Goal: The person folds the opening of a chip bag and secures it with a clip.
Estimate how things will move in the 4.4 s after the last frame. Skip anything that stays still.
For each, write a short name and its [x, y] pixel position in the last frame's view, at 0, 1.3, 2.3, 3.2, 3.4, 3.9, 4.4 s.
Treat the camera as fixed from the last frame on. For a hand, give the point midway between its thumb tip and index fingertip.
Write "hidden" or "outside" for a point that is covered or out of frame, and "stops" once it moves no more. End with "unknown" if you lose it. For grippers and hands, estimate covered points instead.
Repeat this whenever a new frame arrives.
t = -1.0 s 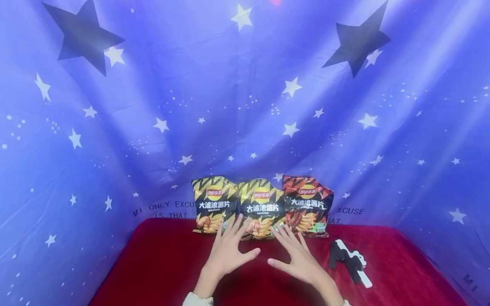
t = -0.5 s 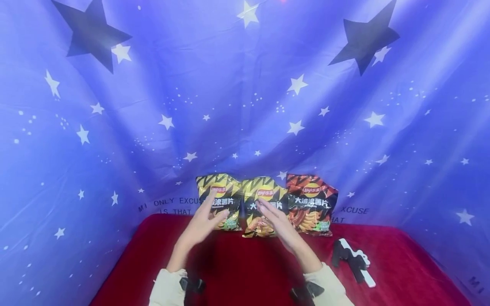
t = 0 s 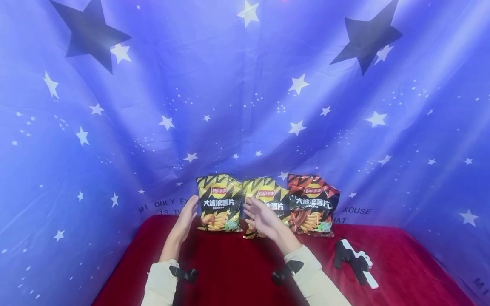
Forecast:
yellow and black chip bag: [220, 202] [217, 206] [238, 191] [269, 227] [270, 232] stops
left hand: [202, 197] [203, 199] [222, 182] [254, 218] [253, 224] stops
right hand: [255, 200] [245, 204] [271, 186] [301, 225] [300, 231] [297, 235] [298, 230]

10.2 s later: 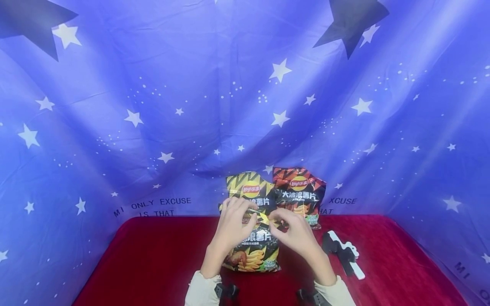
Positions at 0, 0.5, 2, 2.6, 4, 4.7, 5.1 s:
left hand: [263, 213] [262, 213] [264, 216] [261, 216] [258, 215] [252, 215] [253, 214]

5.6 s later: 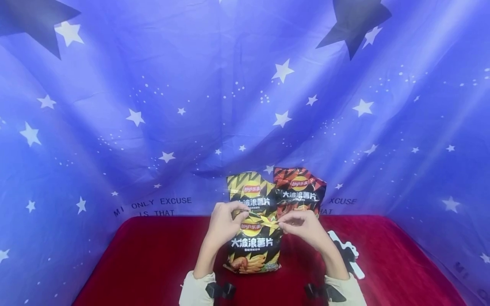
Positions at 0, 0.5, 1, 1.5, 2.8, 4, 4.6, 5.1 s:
black bag clip: [327, 247] [327, 247] [327, 247] [327, 247] [322, 246] [313, 249] [311, 243] [297, 207]
right hand: [285, 225] [293, 214] [323, 223] [343, 241] [338, 247] [324, 245] [320, 241] [308, 202]

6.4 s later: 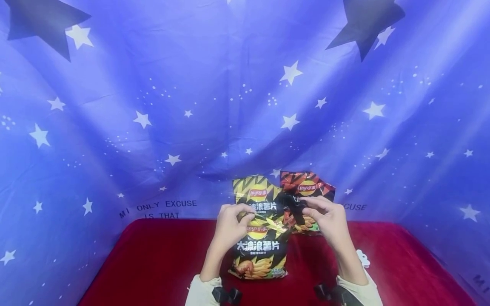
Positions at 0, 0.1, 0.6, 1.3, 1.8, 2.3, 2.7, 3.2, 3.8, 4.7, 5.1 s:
black bag clip: [296, 209] [297, 209] [293, 216] [283, 221] [274, 220] stops
right hand: [309, 205] [310, 204] [304, 209] [292, 215] [288, 216] [283, 217] [282, 218] [283, 218] [282, 219] [284, 217] [289, 230]

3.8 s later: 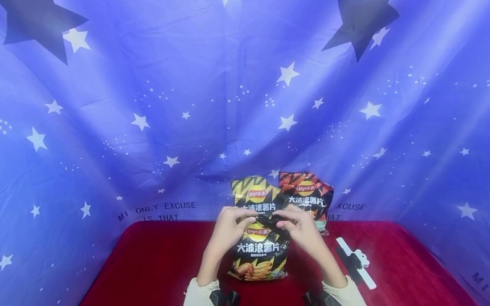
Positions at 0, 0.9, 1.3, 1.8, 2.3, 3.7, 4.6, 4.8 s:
yellow and black chip bag: [259, 247] [259, 248] [259, 248] [259, 247] [259, 246] [258, 241] [255, 230] [256, 224]
black bag clip: [269, 221] [269, 221] [271, 220] [271, 220] [272, 219] [274, 214] [276, 202] [277, 199]
left hand: [262, 217] [264, 216] [263, 215] [263, 214] [263, 211] [237, 223] [237, 209] [236, 205]
right hand: [281, 219] [283, 217] [288, 230] [289, 233] [289, 232] [286, 228] [289, 220] [288, 215]

